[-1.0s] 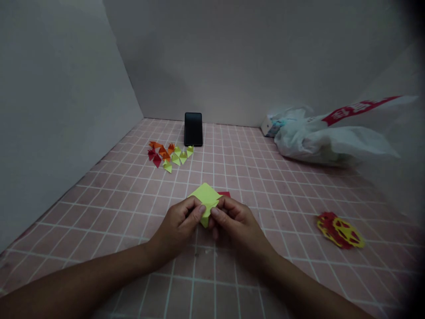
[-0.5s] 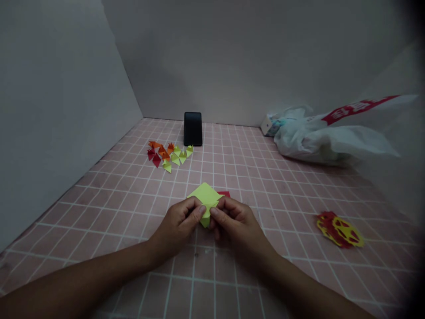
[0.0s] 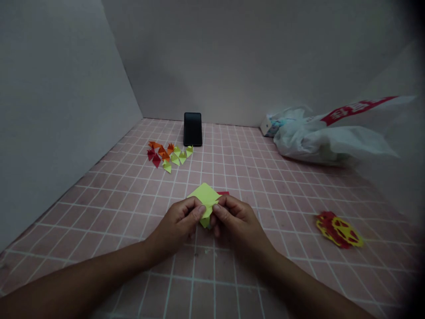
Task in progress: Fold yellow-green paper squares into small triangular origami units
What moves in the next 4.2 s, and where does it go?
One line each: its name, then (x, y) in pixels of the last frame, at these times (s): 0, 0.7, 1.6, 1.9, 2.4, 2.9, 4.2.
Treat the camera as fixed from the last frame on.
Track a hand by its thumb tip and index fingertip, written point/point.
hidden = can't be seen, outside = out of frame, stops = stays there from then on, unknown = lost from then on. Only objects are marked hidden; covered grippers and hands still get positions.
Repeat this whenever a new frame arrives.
partly folded yellow-green origami paper: (208, 210) (209, 211) (208, 211) (205, 210) (205, 210) (208, 215) (208, 219)
left hand: (206, 206)/(201, 221) (209, 212)/(204, 225) (203, 202)/(198, 213) (196, 192)/(197, 205) (206, 207)/(198, 214) (206, 204)/(204, 212) (207, 207)/(204, 214)
right hand: (212, 204)/(216, 215) (209, 206)/(214, 218) (213, 202)/(217, 216) (210, 206)/(215, 219) (210, 205)/(211, 210) (207, 208)/(211, 218) (205, 211)/(211, 219)

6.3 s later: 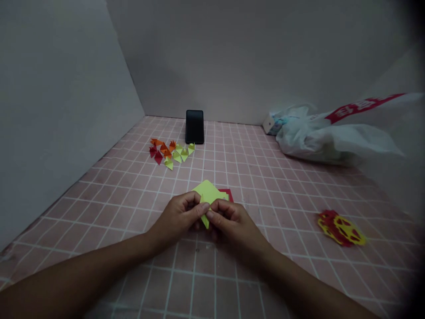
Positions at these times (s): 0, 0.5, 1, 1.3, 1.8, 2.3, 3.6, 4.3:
partly folded yellow-green origami paper: (206, 215) (204, 214) (204, 210) (204, 210) (205, 209) (204, 208) (209, 209) (210, 204)
right hand: (204, 210)/(211, 222) (201, 214)/(208, 227) (200, 218)/(208, 230) (202, 214)/(209, 227) (202, 213)/(209, 226) (200, 215)/(206, 227) (209, 204)/(219, 211) (215, 197)/(214, 207)

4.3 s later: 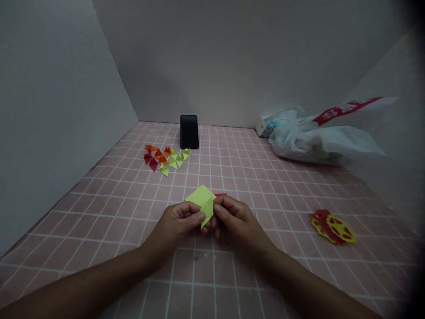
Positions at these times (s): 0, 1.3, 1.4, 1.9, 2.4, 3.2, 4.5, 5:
partly folded yellow-green origami paper: (207, 212) (208, 214) (209, 213) (208, 214) (210, 223) (211, 219) (205, 211) (206, 214)
left hand: (210, 215)/(206, 220) (208, 215)/(205, 224) (209, 216)/(207, 225) (208, 217)/(206, 226) (213, 223)/(206, 232) (212, 223)/(211, 231) (204, 213)/(200, 224) (208, 216)/(204, 227)
right hand: (212, 205)/(211, 214) (207, 215)/(210, 216) (206, 217)/(210, 217) (209, 210)/(213, 218) (210, 216)/(217, 228) (212, 210)/(219, 226) (203, 219)/(207, 219) (210, 209)/(211, 222)

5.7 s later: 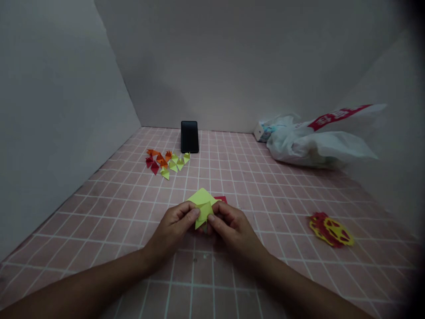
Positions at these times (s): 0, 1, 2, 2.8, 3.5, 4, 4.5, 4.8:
left hand: (202, 210)/(202, 222) (203, 219)/(199, 223) (196, 218)/(200, 225) (199, 220)/(204, 227) (199, 221)/(204, 228) (199, 221)/(204, 229) (201, 224)/(206, 230) (207, 221)/(208, 224)

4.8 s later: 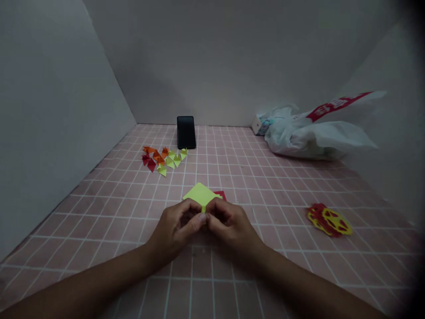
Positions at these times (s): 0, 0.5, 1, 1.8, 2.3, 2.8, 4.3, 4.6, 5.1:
partly folded yellow-green origami paper: (203, 210) (201, 212) (203, 209) (205, 209) (205, 212) (204, 209) (200, 209) (206, 201) (201, 204)
left hand: (204, 216)/(205, 219) (198, 209)/(199, 215) (196, 216)/(199, 219) (194, 212)/(197, 216) (198, 218)/(202, 224) (195, 213)/(198, 219) (191, 206)/(192, 210) (201, 206)/(199, 202) (200, 207)/(198, 208)
right hand: (206, 217)/(209, 223) (207, 218)/(209, 226) (201, 216)/(207, 224) (212, 214)/(215, 223) (209, 221)/(206, 214) (212, 214)/(215, 220) (205, 215)/(202, 222) (212, 209)/(211, 217) (203, 218)/(197, 219)

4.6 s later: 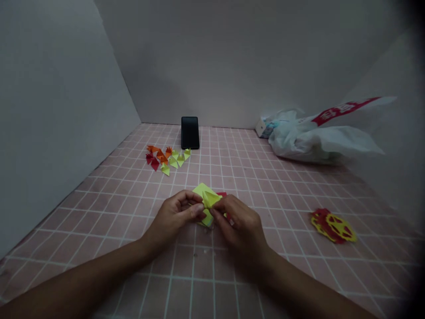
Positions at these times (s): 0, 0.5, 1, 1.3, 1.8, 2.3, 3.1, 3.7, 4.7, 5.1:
partly folded yellow-green origami paper: (209, 201) (204, 204) (205, 210) (204, 212) (203, 216) (204, 220) (204, 221) (203, 224) (204, 228) (204, 224)
left hand: (205, 206)/(203, 203) (203, 207)/(201, 208) (202, 206)/(197, 209) (203, 206)/(197, 210) (203, 208)/(200, 210) (206, 210)/(203, 214) (207, 212)/(202, 215) (207, 216)/(202, 217) (208, 219)/(202, 222) (207, 216)/(202, 218)
right hand: (215, 209)/(214, 218) (206, 218)/(200, 219) (215, 200)/(215, 205) (208, 204)/(210, 209) (202, 212)/(210, 212) (204, 212)/(213, 217) (205, 211)/(209, 221) (203, 216)/(214, 226) (203, 213)/(212, 223) (207, 208)/(211, 221)

